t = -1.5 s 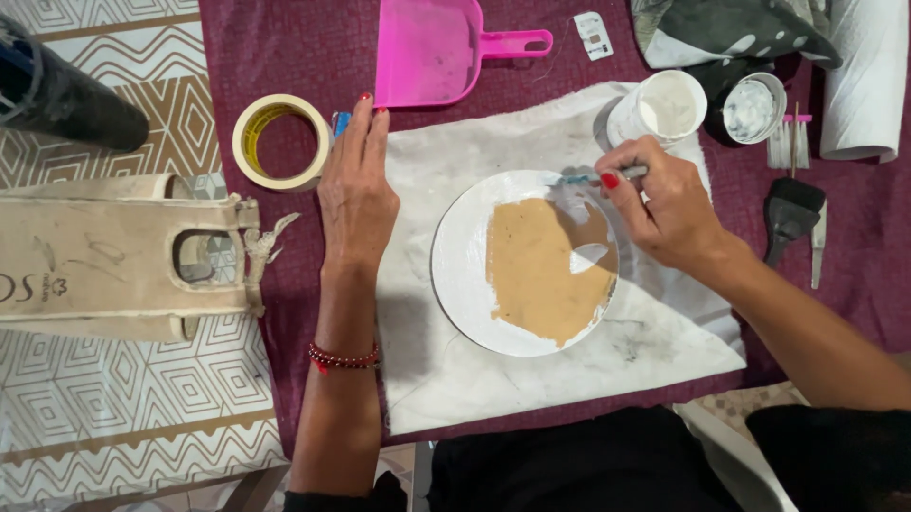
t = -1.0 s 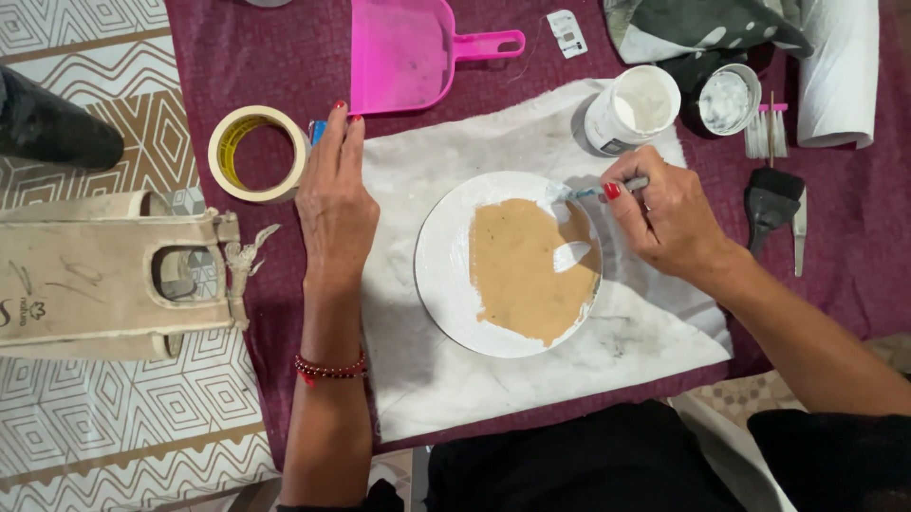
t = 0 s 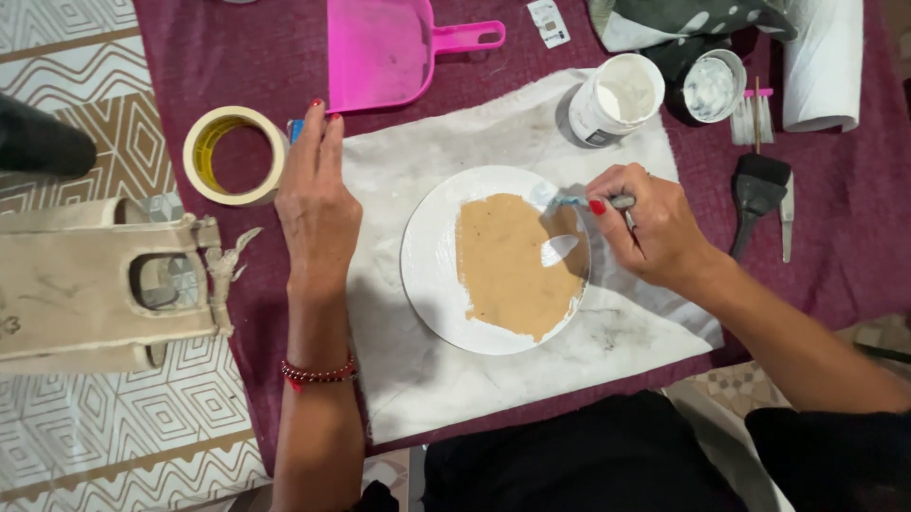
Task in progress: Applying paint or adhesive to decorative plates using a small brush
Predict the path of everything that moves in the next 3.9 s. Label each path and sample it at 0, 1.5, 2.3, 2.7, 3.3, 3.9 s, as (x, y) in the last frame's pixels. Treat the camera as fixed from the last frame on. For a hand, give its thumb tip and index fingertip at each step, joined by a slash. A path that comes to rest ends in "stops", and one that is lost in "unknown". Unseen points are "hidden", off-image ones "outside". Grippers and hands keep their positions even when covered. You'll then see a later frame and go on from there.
small paintbrush with teal and grey handle: (587, 201) (591, 185) (599, 198) (614, 224) (639, 268) (614, 244)
right hand: (591, 200)/(596, 197) (592, 176)/(596, 177) (615, 204)/(610, 193) (624, 229)/(628, 224) (654, 262)/(645, 260) (626, 233)/(617, 231)

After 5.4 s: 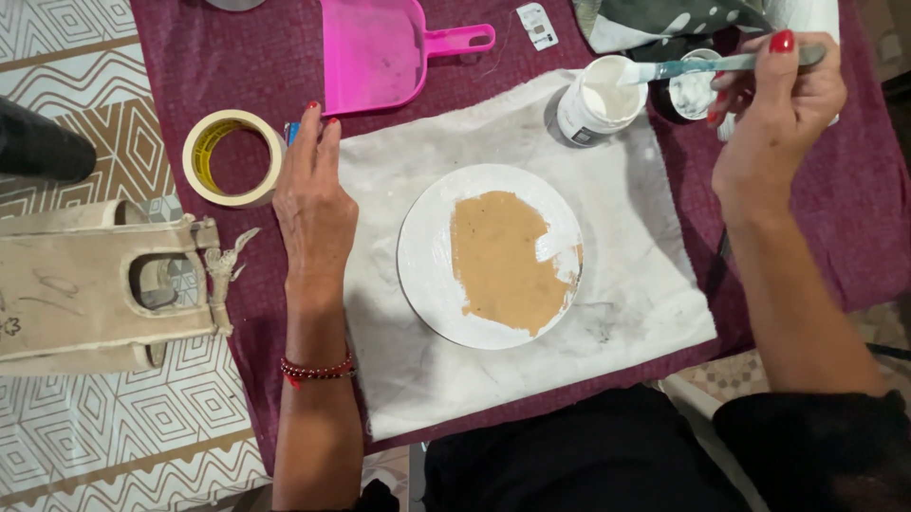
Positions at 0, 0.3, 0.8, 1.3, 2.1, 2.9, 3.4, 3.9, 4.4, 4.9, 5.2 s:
small paintbrush with teal and grey handle: (723, 64) (707, 85) (732, 102) (596, 269) (578, 260) (601, 259) (605, 319) (616, 256) (608, 341) (629, 264) (631, 244)
right hand: (781, 37)/(756, 57) (748, 71)/(735, 77) (774, 95)/(767, 93) (606, 307)/(607, 287) (581, 285)/(586, 274) (609, 291)/(607, 270) (613, 349)/(610, 327) (628, 283)/(621, 263) (630, 360)/(615, 342) (648, 265)/(637, 264) (652, 269)/(644, 256)

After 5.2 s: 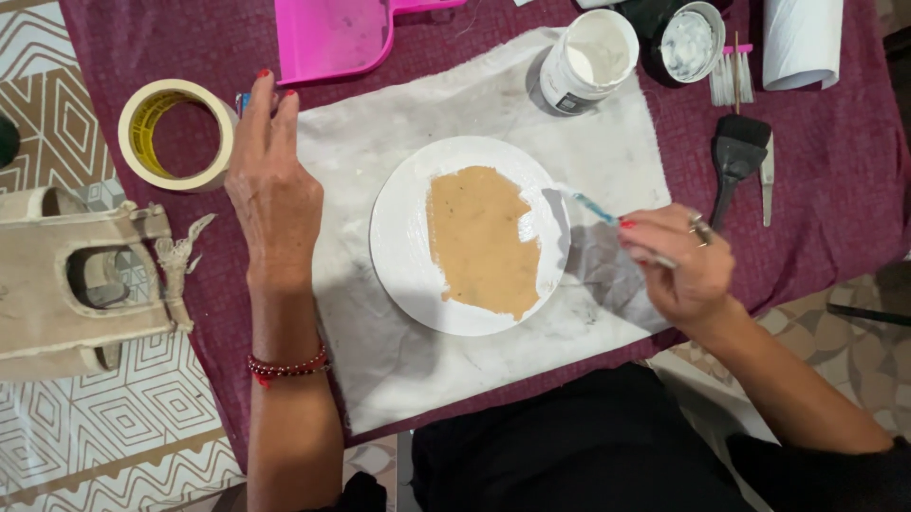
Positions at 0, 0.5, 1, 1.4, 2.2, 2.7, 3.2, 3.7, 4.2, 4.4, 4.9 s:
small paintbrush with teal and grey handle: (616, 223) (619, 304) (604, 324) (581, 336) (597, 291) (608, 205) (586, 289) (561, 238) (551, 328) (557, 340) (558, 315)
right hand: (638, 249)/(630, 236) (639, 329)/(623, 307) (628, 340)/(613, 323) (594, 363)/(586, 340) (616, 315)/(606, 300) (621, 224)/(615, 216) (595, 314)/(590, 291) (573, 266)/(567, 244) (555, 357)/(554, 332) (578, 367)/(566, 346) (560, 308)/(571, 311)

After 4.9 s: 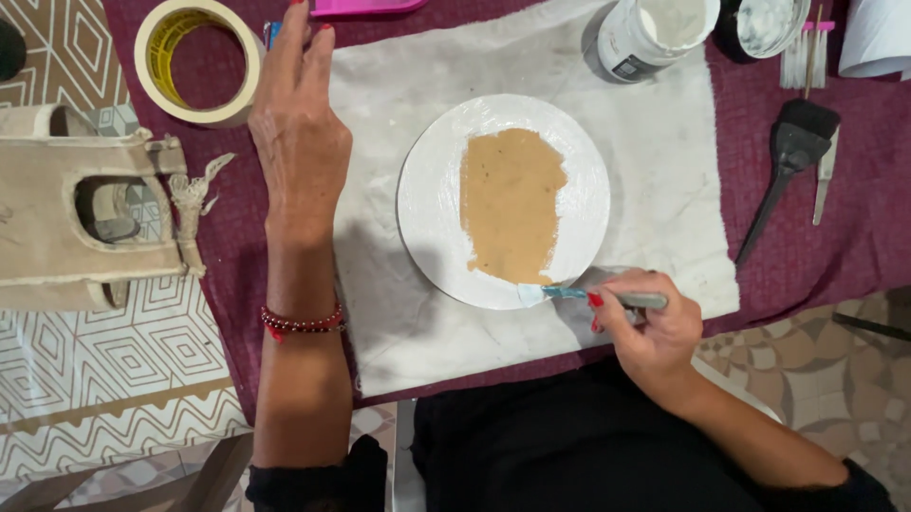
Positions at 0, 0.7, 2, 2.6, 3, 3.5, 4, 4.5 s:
small paintbrush with teal and grey handle: (592, 296) (646, 290) (588, 314) (579, 317) (623, 302) (625, 263) (630, 188) (611, 313)
right hand: (595, 289)/(607, 293) (635, 310)/(651, 299) (589, 335)/(588, 321) (590, 332)/(593, 316) (645, 326)/(635, 321) (646, 263)/(631, 265) (635, 215)/(636, 203) (627, 326)/(609, 318)

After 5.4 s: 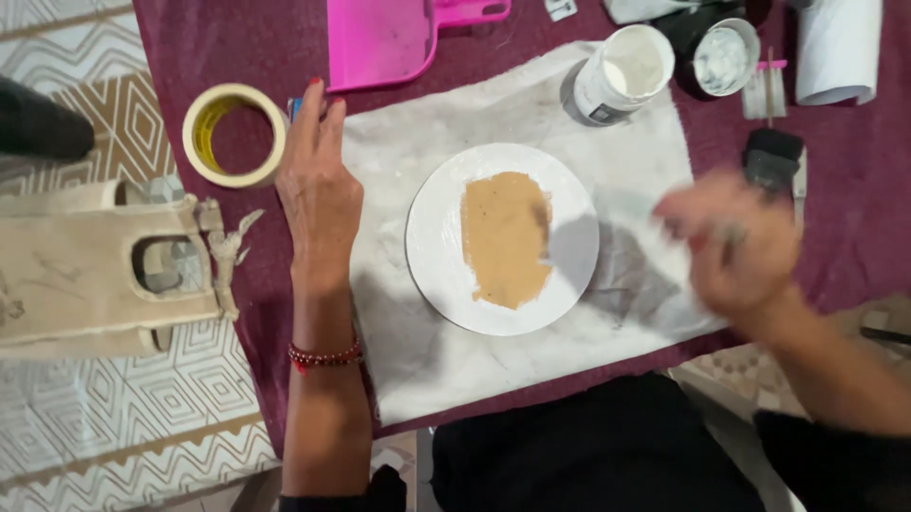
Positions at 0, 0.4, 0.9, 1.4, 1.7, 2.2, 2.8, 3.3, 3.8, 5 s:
small paintbrush with teal and grey handle: (662, 216) (664, 52) (652, 71) (686, 138) (530, 203) (519, 253) (484, 199) (495, 257) (503, 205) (487, 206)
right hand: (698, 220)/(669, 223) (669, 46)/(670, 46) (673, 41)/(672, 55) (719, 120)/(717, 131) (550, 201)/(535, 196) (535, 270)/(527, 256) (502, 199)/(489, 200) (517, 258)/(497, 256) (515, 211)/(509, 203) (495, 199)/(491, 195)

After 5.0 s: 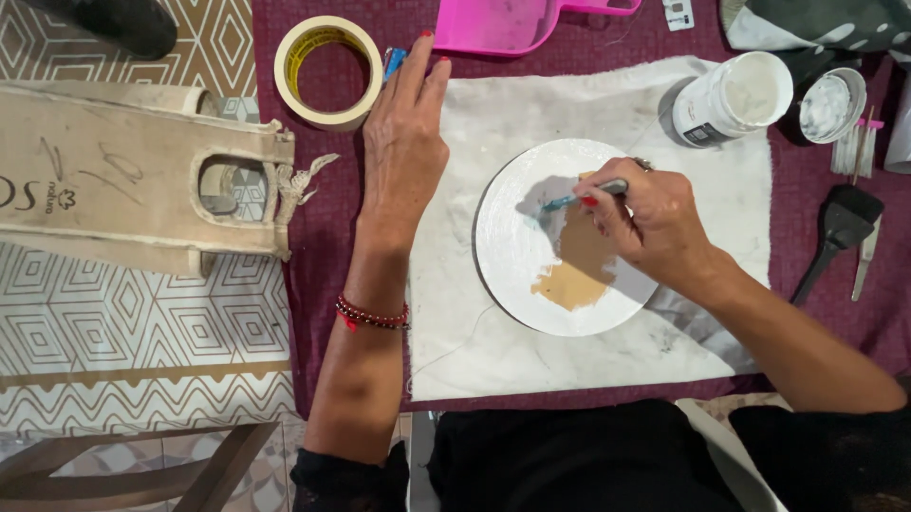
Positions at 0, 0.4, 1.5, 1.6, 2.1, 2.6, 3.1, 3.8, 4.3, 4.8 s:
small paintbrush with teal and grey handle: (579, 196) (586, 202) (592, 178) (601, 176) (577, 303) (595, 171) (542, 268) (564, 301) (615, 335) (584, 242)
right hand: (592, 191)/(586, 187) (600, 209)/(586, 204) (613, 176)/(601, 179) (618, 180)/(612, 177) (590, 316)/(579, 303) (596, 178)/(592, 167) (560, 286)/(549, 269) (574, 322)/(563, 302) (625, 343)/(610, 336) (592, 250)/(586, 241)

